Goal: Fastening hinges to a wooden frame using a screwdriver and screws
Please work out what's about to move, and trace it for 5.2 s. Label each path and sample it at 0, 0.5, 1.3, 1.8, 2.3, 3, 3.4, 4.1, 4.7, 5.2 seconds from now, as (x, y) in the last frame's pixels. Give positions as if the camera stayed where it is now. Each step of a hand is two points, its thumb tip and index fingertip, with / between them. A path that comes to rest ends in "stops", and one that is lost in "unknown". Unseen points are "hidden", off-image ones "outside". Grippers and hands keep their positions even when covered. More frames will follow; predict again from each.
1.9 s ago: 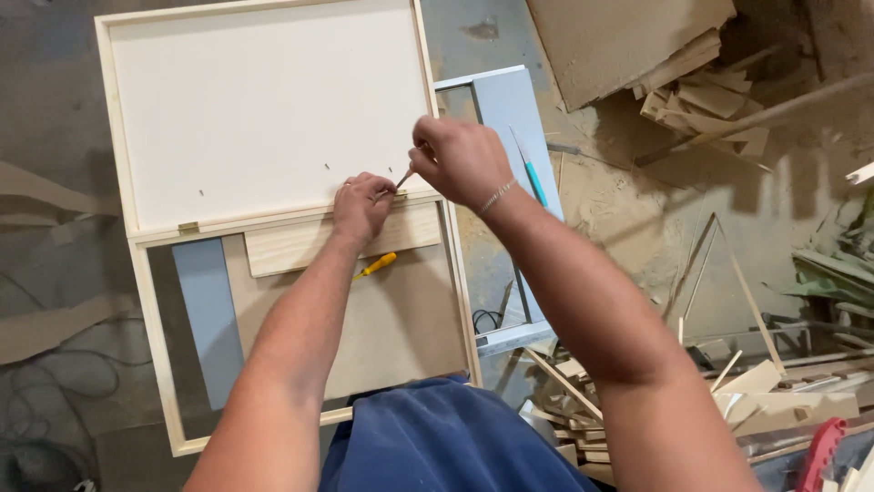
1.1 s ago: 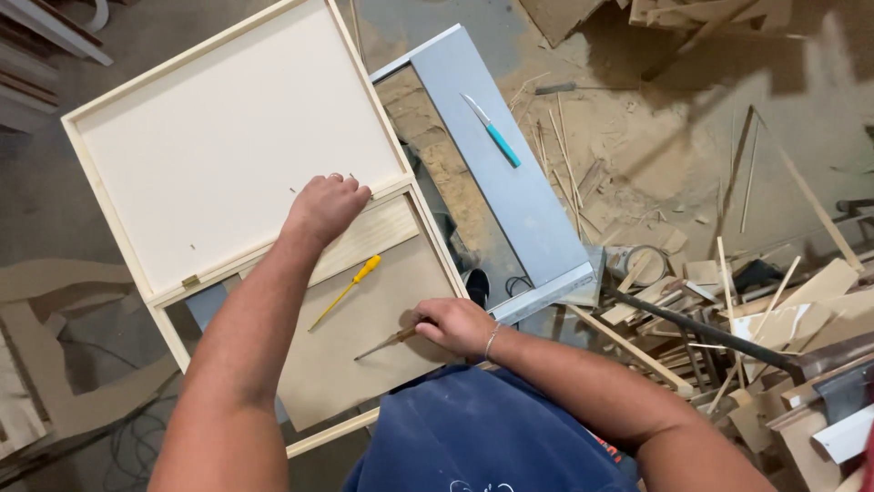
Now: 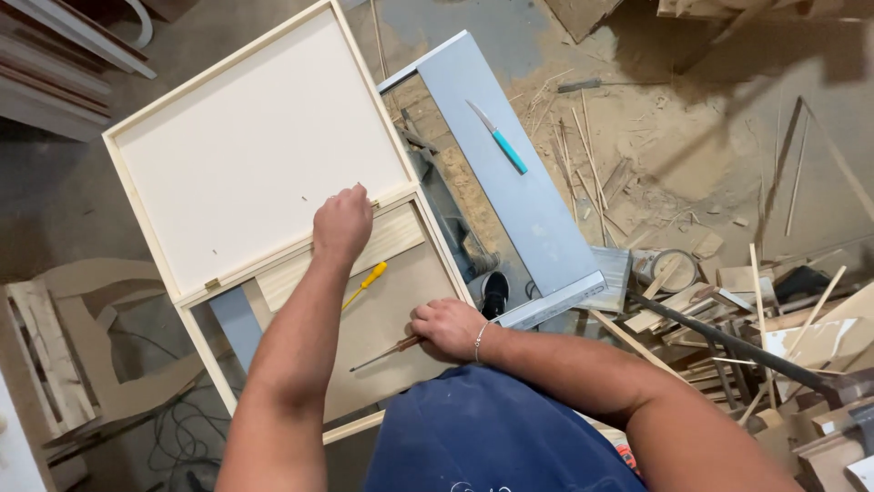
brown-handled screwdriver: (393, 350) (382, 341) (379, 335) (381, 333) stops
left hand: (361, 202)/(360, 204) (356, 203)/(358, 204) (360, 196)/(357, 201) (364, 203)/(359, 200) (361, 198)/(355, 201) (380, 267)/(375, 271) (386, 279)/(382, 280) (385, 270)/(390, 272) (364, 217)/(364, 204) (357, 214)/(358, 205)
right hand: (423, 343)/(421, 332) (412, 343)/(412, 325) (408, 339)/(411, 322) (409, 340)/(411, 322) (410, 339)/(410, 321) (366, 290)/(363, 265) (360, 288)/(362, 286) (369, 279)/(370, 275) (390, 275)/(389, 272) (407, 249)/(405, 244)

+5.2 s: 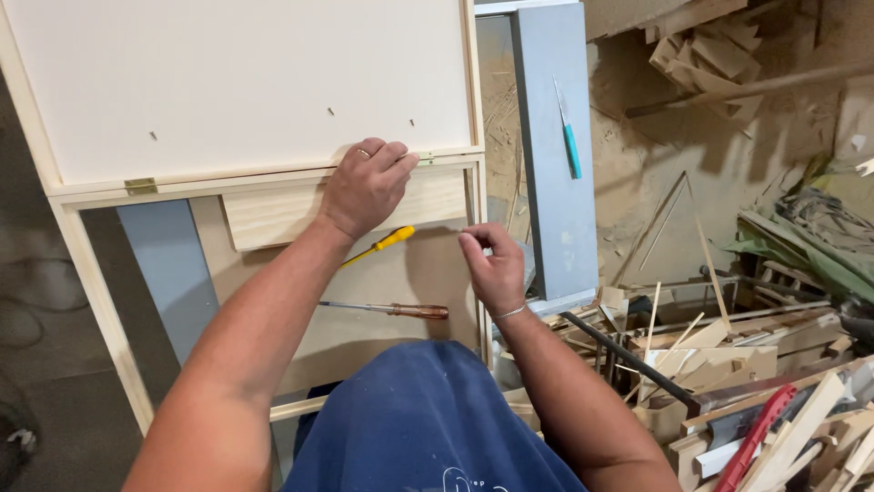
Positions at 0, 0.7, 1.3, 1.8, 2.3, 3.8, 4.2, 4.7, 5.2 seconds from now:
yellow screwdriver: (377, 246) (377, 246) (377, 246) (377, 246) (377, 246) (377, 246) (377, 246) (380, 257) (425, 251)
right hand: (462, 234)/(463, 229) (489, 180)/(491, 180) (438, 156)/(437, 150) (436, 156)/(434, 151) (432, 157)/(435, 151) (414, 272)/(420, 258) (413, 260)/(415, 240) (404, 258)/(394, 241) (446, 257)/(446, 242)

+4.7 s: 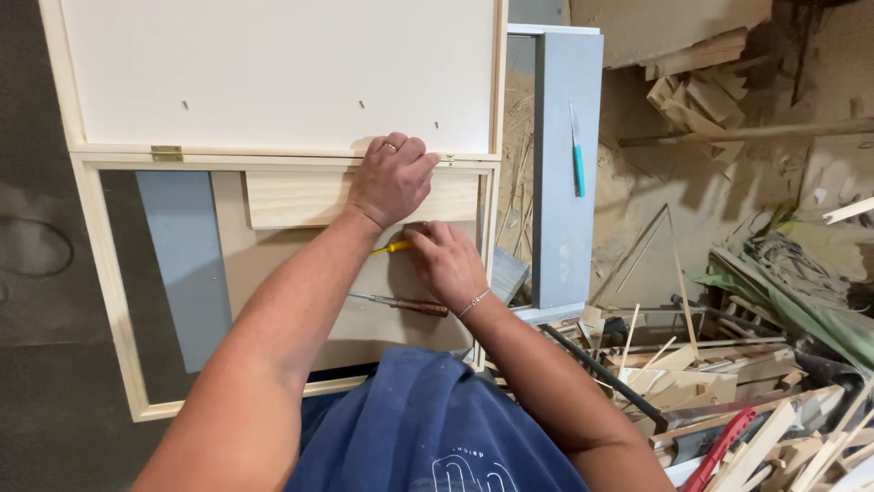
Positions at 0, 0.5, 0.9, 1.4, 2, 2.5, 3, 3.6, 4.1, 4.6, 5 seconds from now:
yellow screwdriver: (393, 247) (443, 245) (515, 160) (506, 152) (504, 152) (495, 146) (485, 138) (513, 143) (516, 150) (514, 147) (508, 152)
right hand: (412, 252)/(405, 235) (456, 254)/(457, 240) (554, 158)/(559, 153) (541, 141)/(540, 142) (535, 138)/(536, 139) (523, 144)/(532, 130) (503, 130)/(522, 114) (543, 130)/(564, 129) (544, 140)/(572, 144) (540, 135)/(569, 139) (529, 147)/(557, 153)

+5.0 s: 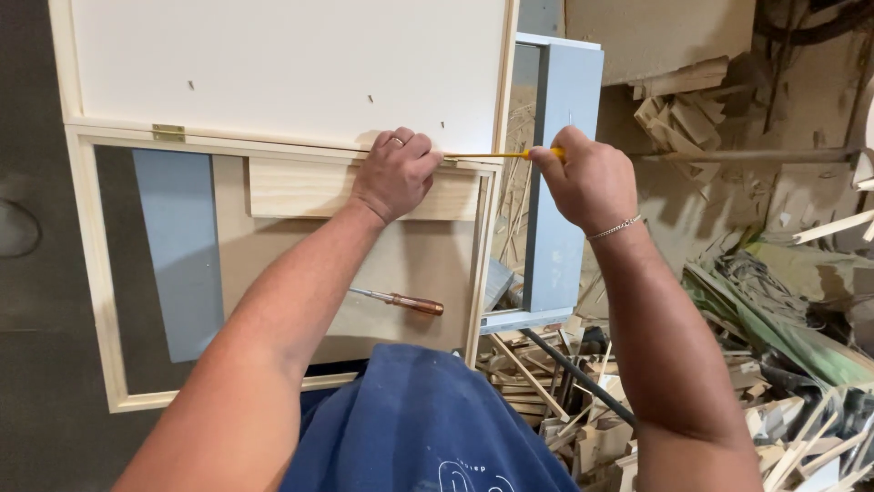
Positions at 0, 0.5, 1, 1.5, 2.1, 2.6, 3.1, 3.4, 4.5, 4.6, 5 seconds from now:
yellow screwdriver: (513, 154) (566, 176) (509, 208) (525, 191) (511, 166) (506, 165) (498, 151) stops
left hand: (429, 168)/(431, 164) (393, 219)/(395, 240) (404, 244)/(390, 241) (443, 164)/(441, 153) (448, 156)/(448, 158) (448, 158)/(447, 160) (447, 158)/(447, 157) (450, 159)/(448, 158) (448, 159)/(449, 158) (448, 160)/(448, 157) (425, 178)/(438, 161)
right hand: (533, 151)/(559, 159) (614, 200)/(601, 221) (550, 233)/(540, 236) (553, 204)/(555, 197) (539, 170)/(535, 167) (535, 167)/(531, 165) (523, 161)/(519, 145) (516, 154)/(516, 141) (513, 143)/(539, 137) (519, 149)/(528, 129) (522, 156)/(531, 138)

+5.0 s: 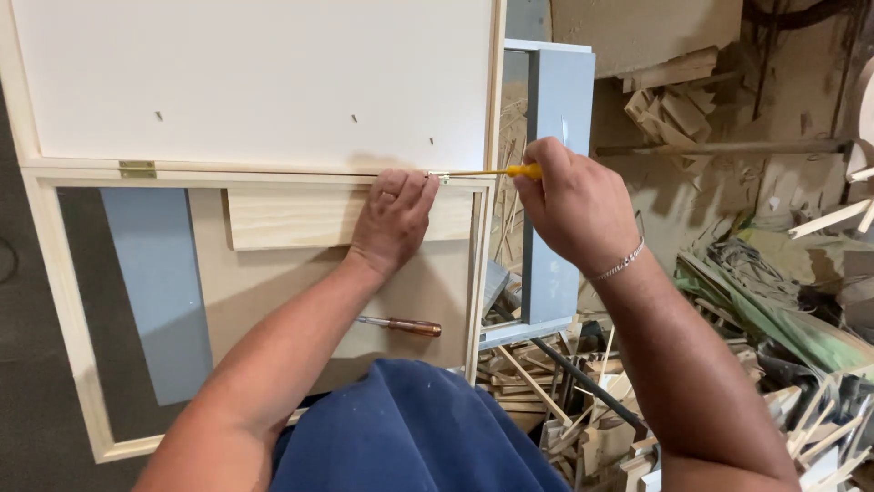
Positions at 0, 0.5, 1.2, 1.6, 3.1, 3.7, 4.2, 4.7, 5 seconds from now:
brown-handled screwdriver: (395, 324) (395, 324) (395, 324) (395, 324) (395, 324) (395, 324) (395, 324) (386, 319) (467, 285)
yellow screwdriver: (497, 172) (496, 179) (495, 169) (494, 170) (477, 176) (465, 179) (434, 282) (413, 248) (413, 248)
left hand: (421, 200)/(435, 183) (427, 202)/(430, 176) (430, 199)/(433, 174) (431, 200)/(432, 175) (430, 202)/(433, 177) (443, 173)/(441, 177) (441, 160)/(450, 158) (415, 172)/(409, 178) (416, 180)/(409, 187)
right hand: (524, 181)/(533, 163) (523, 196)/(537, 189) (517, 176)/(530, 167) (517, 185)/(527, 174) (504, 189)/(513, 188) (498, 183)/(504, 188) (469, 294)/(469, 283) (407, 330)/(416, 317) (493, 314)/(498, 293)

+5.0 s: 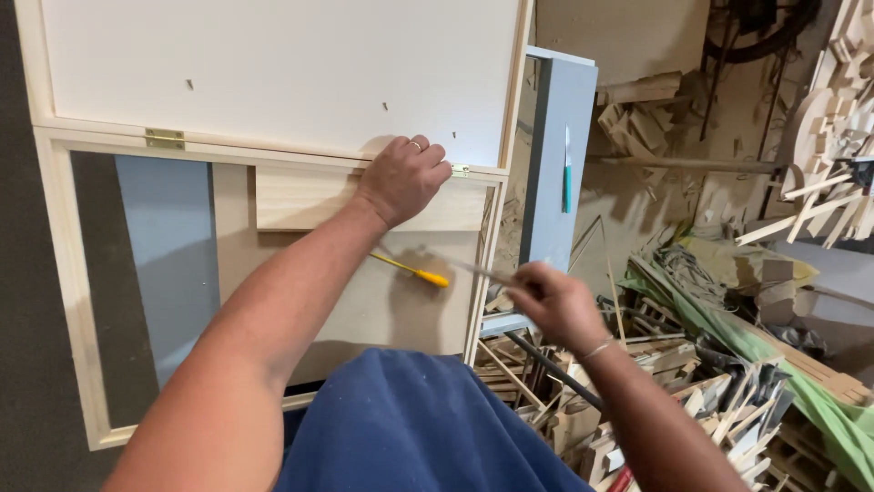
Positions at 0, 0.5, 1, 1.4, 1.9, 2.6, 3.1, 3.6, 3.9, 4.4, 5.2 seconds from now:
brown-handled screwdriver: (485, 273) (522, 189) (518, 186) (518, 183) (515, 182) (514, 174) (525, 166) (523, 164) (523, 164) (515, 174) (521, 173)
right hand: (510, 301)/(515, 282) (547, 201)/(545, 195) (542, 194)/(538, 192) (545, 193)/(541, 187) (539, 195)/(555, 185) (553, 181)/(551, 176) (546, 164)/(582, 159) (550, 157)/(584, 156) (544, 155)/(585, 157) (539, 186)/(533, 181) (559, 188)/(542, 161)

